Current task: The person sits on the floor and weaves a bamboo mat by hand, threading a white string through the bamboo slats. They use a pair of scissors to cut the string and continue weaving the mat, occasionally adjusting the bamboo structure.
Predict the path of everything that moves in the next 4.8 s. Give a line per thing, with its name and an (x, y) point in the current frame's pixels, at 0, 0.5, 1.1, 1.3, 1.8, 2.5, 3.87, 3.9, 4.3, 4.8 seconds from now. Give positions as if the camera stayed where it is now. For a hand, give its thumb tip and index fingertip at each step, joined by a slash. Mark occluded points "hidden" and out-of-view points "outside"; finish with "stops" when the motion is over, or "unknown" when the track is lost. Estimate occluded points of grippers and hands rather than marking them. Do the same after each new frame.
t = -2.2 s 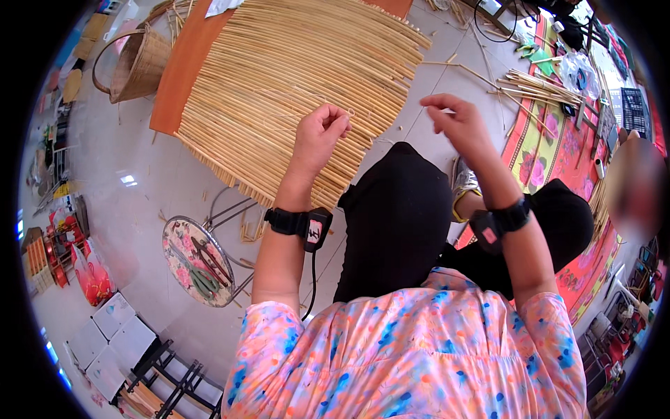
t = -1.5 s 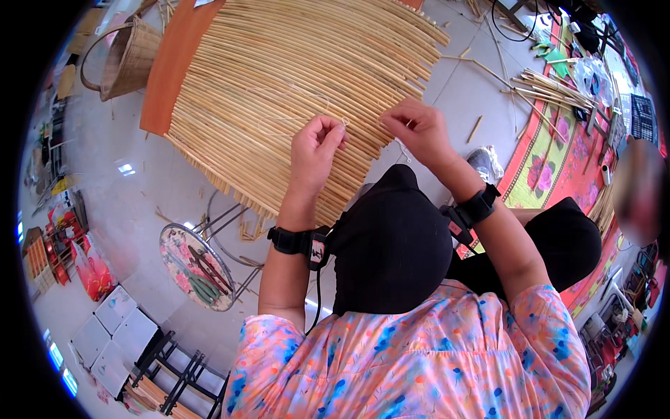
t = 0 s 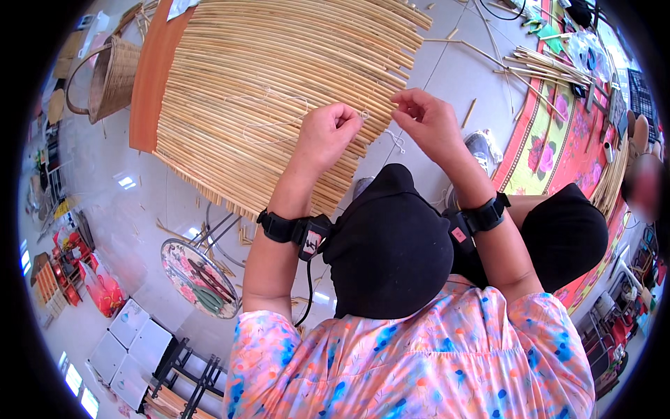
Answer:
white string: (364, 115) (365, 117) (366, 116) (365, 117) (363, 118) (360, 120) (361, 122) (361, 122) (360, 125) (350, 130)
left hand: (360, 118)/(356, 126) (358, 122)/(354, 126) (358, 122)/(355, 127) (356, 124)/(351, 127) (351, 127)/(345, 128) (349, 127)/(343, 128) (355, 130)/(350, 128) (355, 130)/(350, 128) (354, 135)/(349, 131) (343, 142)/(338, 137)
right hand: (395, 113)/(394, 101) (376, 113)/(377, 106) (375, 109)/(378, 108) (375, 109)/(378, 106) (386, 115)/(384, 97) (372, 115)/(373, 110) (369, 124)/(370, 118) stops

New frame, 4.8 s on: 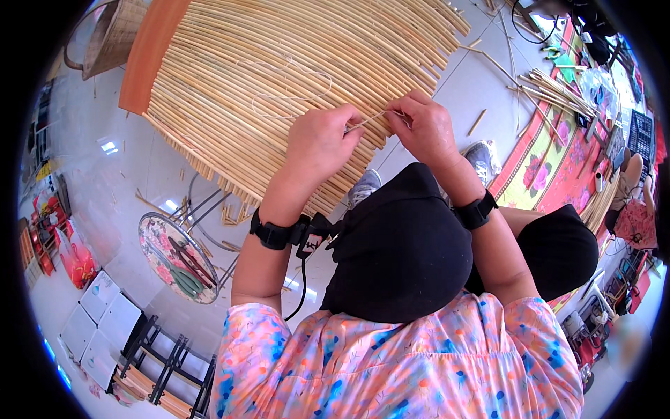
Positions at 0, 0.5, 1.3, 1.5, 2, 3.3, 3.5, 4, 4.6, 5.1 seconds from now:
white string: (370, 118) (376, 121) (373, 125) (373, 125) (381, 126) (367, 115) (364, 116) (362, 120) (382, 131) (381, 130)
left hand: (361, 129)/(355, 124) (363, 133)/(359, 129) (358, 143)/(352, 142) (355, 141)/(350, 141) (370, 147)/(367, 145) (343, 127)/(338, 127) (343, 127)/(339, 125) (335, 135)/(333, 132) (366, 163)/(373, 158) (360, 156)/(368, 154)
right hand: (392, 114)/(391, 111) (391, 115)/(390, 112) (391, 114)/(390, 110) (392, 114)/(392, 110) (392, 115)/(391, 110) (404, 120)/(395, 101) (394, 122)/(383, 105) (391, 111)/(390, 107) stops

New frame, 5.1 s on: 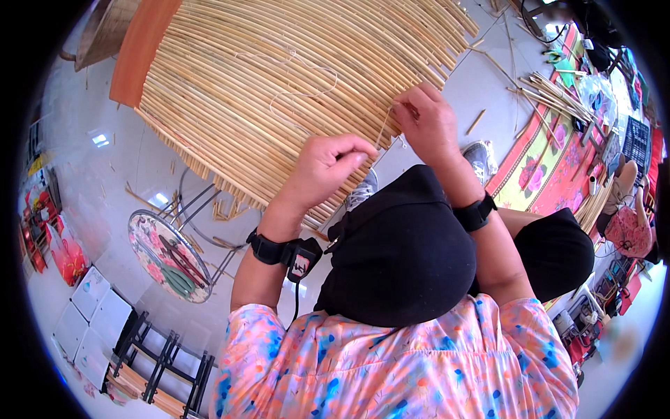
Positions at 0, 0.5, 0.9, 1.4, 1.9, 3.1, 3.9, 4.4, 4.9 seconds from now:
white string: (383, 128) (376, 115) (385, 120) (376, 115) (365, 112) (386, 113) (354, 117) hidden hidden
left hand: (361, 154)/(370, 152) (357, 126)/(366, 127) (369, 133)/(377, 136) (355, 123)/(364, 124) (316, 97)/(324, 71) (383, 120)/(381, 123) (190, 162)/(185, 144) (175, 264)/(170, 264) (174, 265)/(169, 269)

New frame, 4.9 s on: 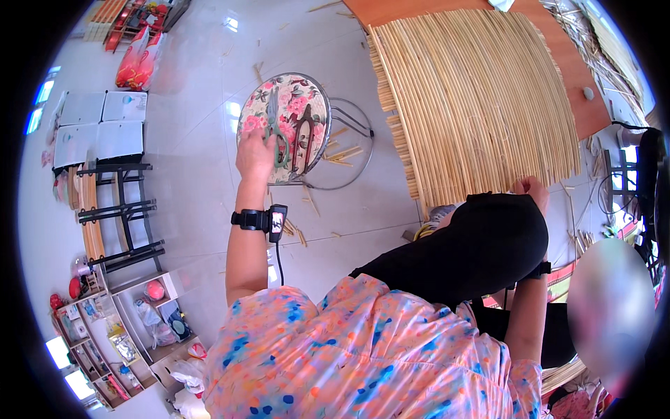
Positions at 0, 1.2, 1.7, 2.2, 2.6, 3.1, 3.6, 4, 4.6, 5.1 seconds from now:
green-handled scissors: (274, 130) (477, 195) (477, 192) (482, 190) (484, 190) (486, 189) (488, 189) stops
left hand: (274, 136)/(262, 135) (460, 215)/(460, 214) (458, 208)/(458, 211) (464, 206)/(464, 207) (463, 206)/(465, 207) (464, 204)/(469, 206) (472, 208)/(469, 209) (472, 208)/(470, 210) stops

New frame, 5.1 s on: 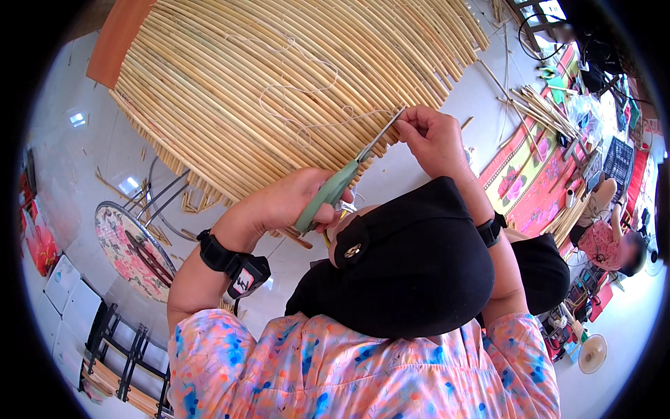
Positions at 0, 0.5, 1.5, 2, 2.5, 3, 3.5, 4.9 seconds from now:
white string: (364, 115) (362, 116) (360, 116) (373, 106) (373, 105) (372, 107) (371, 99) hidden
green-handled scissors: (355, 164) (350, 177) (335, 176) (347, 178) (335, 187) (343, 171) (350, 164) (131, 252)
left hand: (341, 218)/(348, 205) (328, 232)/(347, 207) (315, 239)/(335, 215) (324, 234)/(343, 217) (308, 239)/(325, 221) (320, 225)/(331, 212) (325, 218)/(334, 201) (140, 250)/(128, 251)
right hand: (397, 123)/(400, 124) (426, 121)/(427, 124) (398, 112)/(399, 108) (406, 114)/(410, 114) (407, 116)/(413, 116) (406, 118)/(411, 119) (409, 123)/(413, 120) (611, 164)/(593, 143)

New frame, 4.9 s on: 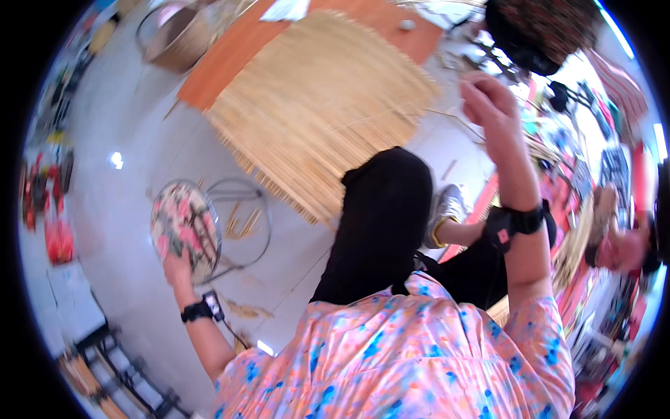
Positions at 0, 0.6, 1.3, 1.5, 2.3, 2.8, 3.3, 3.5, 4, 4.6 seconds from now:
white string: hidden (513, 91) (544, 104) (541, 114) (562, 126) (550, 120) (536, 112) (535, 114) (536, 119) (549, 124)
left hand: (185, 239)/(171, 240) (503, 119)/(504, 90) (533, 103)/(533, 97) (541, 102)/(548, 82) (556, 131)/(568, 120) (546, 127)/(559, 100) (534, 102)/(536, 97) (536, 103)/(540, 98) (534, 113)/(528, 113) (542, 120)/(551, 115)
right hand: (466, 85)/(461, 87) (524, 94)/(513, 96) (558, 106)/(551, 105) (557, 117)/(552, 115) (563, 118)/(556, 113) (556, 115)/(551, 112) (541, 121)/(535, 121) (535, 124)/(527, 125) (540, 123)/(531, 125) (553, 122)/(544, 126)

